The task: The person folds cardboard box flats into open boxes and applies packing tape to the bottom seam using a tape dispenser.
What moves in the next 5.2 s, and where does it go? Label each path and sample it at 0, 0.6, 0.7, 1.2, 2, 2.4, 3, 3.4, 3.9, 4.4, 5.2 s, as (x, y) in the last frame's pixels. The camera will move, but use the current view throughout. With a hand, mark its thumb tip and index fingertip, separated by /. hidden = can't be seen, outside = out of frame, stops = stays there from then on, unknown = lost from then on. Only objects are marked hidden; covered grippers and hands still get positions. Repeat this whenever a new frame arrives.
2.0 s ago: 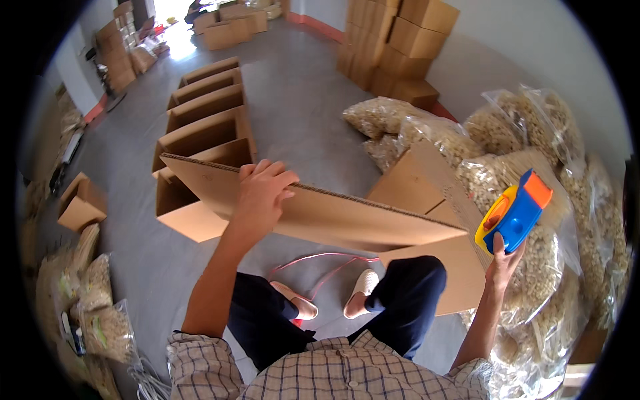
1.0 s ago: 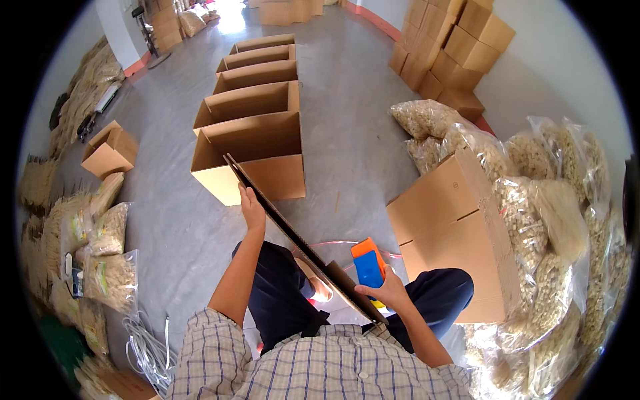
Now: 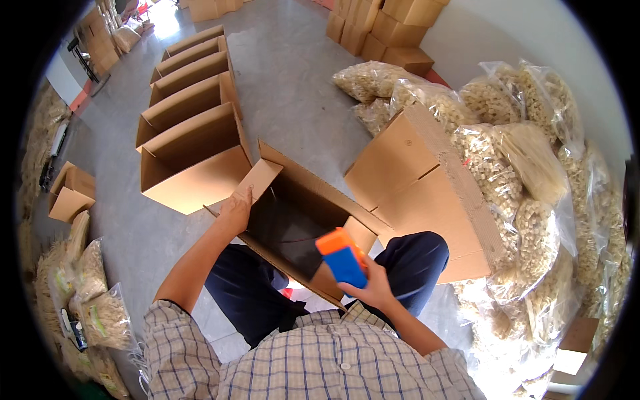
blue and orange tape dispenser: (343, 259) (376, 158) (376, 156) (333, 223) (279, 214) (282, 212) (296, 228) (292, 232) (348, 258) (349, 254) (349, 269)
brown cardboard box: (298, 225) (302, 214) (303, 212) (289, 232) (302, 237) (296, 234) (303, 239) (303, 243) (300, 236) (280, 220) (274, 213)
left hand: (244, 217)/(246, 189) (266, 227)/(269, 190) (269, 220)/(256, 178) (243, 190)/(243, 184) (243, 186)/(240, 181) (254, 185)/(259, 195) (238, 191)/(238, 193) (247, 201)/(248, 209) (240, 189)/(242, 199) (255, 189)/(253, 174) (298, 216)/(302, 190)
right hand: (341, 287)/(356, 265) (372, 177)/(371, 169) (381, 166)/(375, 164) (333, 237)/(335, 227) (290, 214)/(290, 212) (291, 217)/(290, 210) (305, 241)/(307, 229) (306, 242)/(307, 231) (359, 267)/(359, 260) (359, 265)/(365, 258) (358, 280)/(359, 271)

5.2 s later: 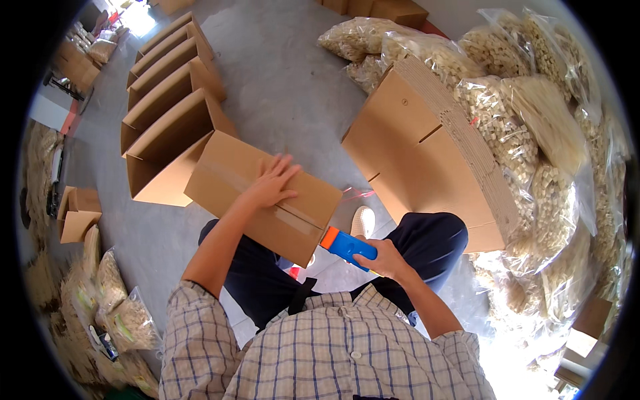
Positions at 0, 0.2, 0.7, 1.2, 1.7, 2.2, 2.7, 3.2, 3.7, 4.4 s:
blue and orange tape dispenser: (349, 248) (353, 252) (400, 277) (339, 241) (354, 223) (368, 153) (270, 155) (451, 168) (503, 199) (477, 213)
brown cardboard box: (265, 197) (265, 198) (264, 199) (262, 197) (266, 194) (151, 224) (157, 177) (191, 196) (181, 141) (175, 140)
left hand: (291, 196)/(292, 167) (257, 194)/(249, 164) (257, 197)/(247, 166) (259, 201)/(247, 164) (221, 168)/(205, 162) (86, 234)/(82, 229) (149, 280)/(170, 259) (191, 216)/(204, 215) (169, 153)/(180, 148) (402, 164)/(421, 143)
right hand: (358, 260)/(361, 249) (362, 263)/(366, 251) (410, 288)/(418, 279) (317, 247)/(336, 245) (355, 212)/(352, 217) (371, 158)/(369, 143) (262, 185)/(274, 157) (434, 193)/(446, 169) (480, 213)/(503, 211) (452, 223)/(479, 215)

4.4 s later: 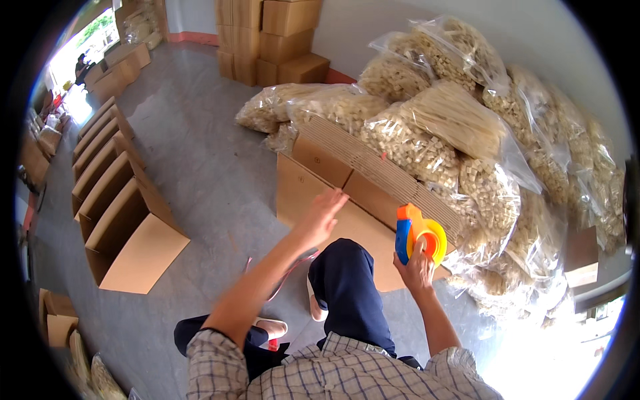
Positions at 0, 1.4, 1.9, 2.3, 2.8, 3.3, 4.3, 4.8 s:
blue and orange tape dispenser: (418, 237) (273, 277) (277, 309) (291, 284) (354, 301) (264, 275) (261, 272) (210, 275)
brown cardboard box: (345, 215) (215, 307) (221, 318) (223, 311) (250, 286) (226, 293) (234, 304) (248, 300)
left hand: (333, 221)/(344, 197) (187, 280)/(180, 263) (153, 268)/(150, 265) (159, 284)/(143, 273) (181, 296)/(184, 267) (211, 335)/(204, 298) (192, 265)/(190, 258) (196, 269)/(195, 262)
right hand: (397, 255)/(420, 239) (278, 311)/(283, 271) (284, 339)/(286, 301) (288, 311)/(307, 281) (343, 326)/(358, 299) (275, 301)/(277, 273) (266, 288)/(266, 275) (215, 272)/(220, 272)

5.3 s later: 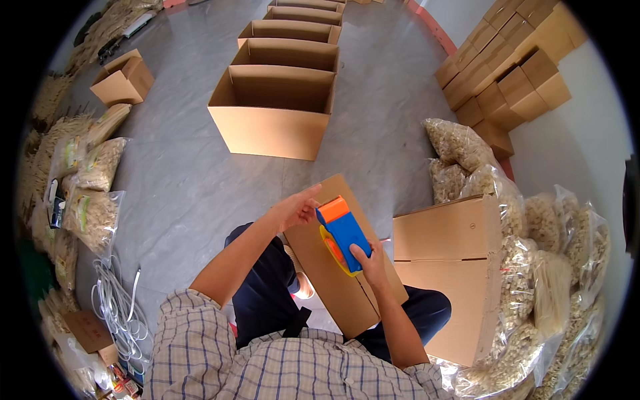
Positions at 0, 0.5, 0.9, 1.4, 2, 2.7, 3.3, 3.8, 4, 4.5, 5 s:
blue and orange tape dispenser: (343, 235) (349, 247) (346, 249) (343, 242) (374, 300) (361, 291) (388, 331) (339, 282) (346, 298) (391, 268) (397, 206)
brown cardboard box: (343, 258) (337, 255) (336, 264) (332, 258) (317, 232) (303, 209) (306, 207) (309, 205) (309, 204) (314, 205) (251, 109)
left hand: (317, 192)/(318, 205) (297, 166)/(293, 168) (305, 202)/(302, 205) (306, 181)/(300, 193) (304, 177)/(302, 161) (341, 232)/(353, 212) unknown
right hand: (351, 246)/(348, 240) (356, 260)/(357, 252) (353, 260)/(354, 252) (352, 253)/(351, 248) (381, 317)/(383, 313) (366, 306)/(369, 298) (389, 341)/(391, 335) (320, 279)/(334, 287) (351, 281)/(345, 287) (401, 250)/(395, 244) (396, 221)/(393, 208)

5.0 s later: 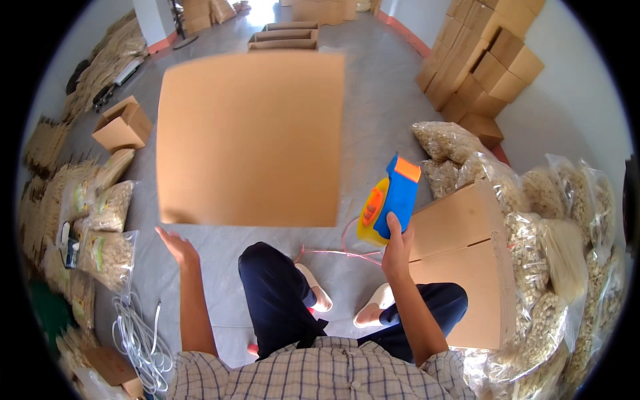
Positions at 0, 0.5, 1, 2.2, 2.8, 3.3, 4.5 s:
blue and orange tape dispenser: (392, 201) (509, 265) (503, 304) (530, 329) (434, 247) (369, 276) (450, 268)
brown cardboard box: (251, 140) (263, 176) (270, 168) (248, 142) stops
brown cardboard box: (452, 262) (452, 262) (452, 262) (425, 236) (344, 246) (325, 242) (345, 238)
left hand: (157, 224)/(160, 226) (241, 179)/(254, 197) (253, 170)/(260, 172) (422, 203)/(424, 200) (313, 200)/(317, 199) (299, 198)/(306, 186) (286, 183)/(301, 163)
right hand: (392, 214)/(389, 204) (485, 276)/(503, 272) (482, 308)/(501, 309) (516, 331)/(527, 328) (411, 274)/(429, 261) (353, 302)/(376, 278) (425, 283)/(448, 280)

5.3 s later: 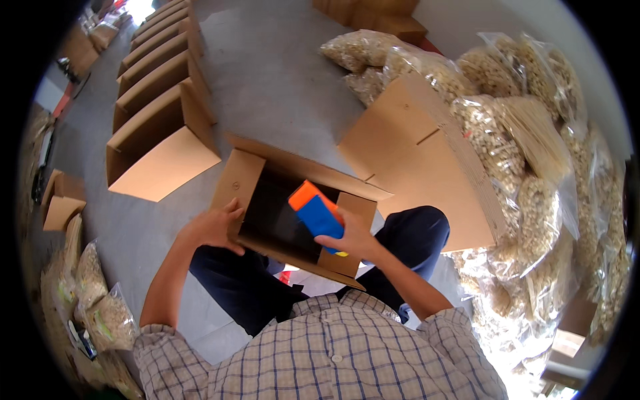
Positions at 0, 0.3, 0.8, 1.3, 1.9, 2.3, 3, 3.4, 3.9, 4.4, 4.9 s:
blue and orange tape dispenser: (319, 216) (369, 111) (339, 195) (284, 181) (287, 203) (277, 205) (285, 213) (283, 213) (374, 257) (318, 217) (314, 216)
brown cardboard box: (297, 210) (297, 198) (281, 220) (286, 221) (287, 218) (284, 218) (305, 220) (298, 219) (296, 216) (245, 184) (244, 181)
left hand: (240, 252)/(241, 204) (258, 211)/(253, 160) (240, 182)/(225, 166) (231, 182)/(230, 171) (232, 181)/(232, 182) (247, 184)/(252, 190) (248, 190)/(248, 193) (232, 170)/(235, 178) (230, 168)/(229, 178) (241, 180)/(219, 162) (286, 175)/(284, 153)
right hand: (320, 239)/(329, 214) (368, 132)/(362, 129) (339, 208)/(340, 200) (295, 204)/(290, 188) (300, 212)/(299, 197) (290, 216)/(288, 203) (296, 223)/(296, 211) (292, 224)/(294, 213) (381, 265)/(385, 259) (328, 226)/(327, 217) (324, 226)/(327, 218)

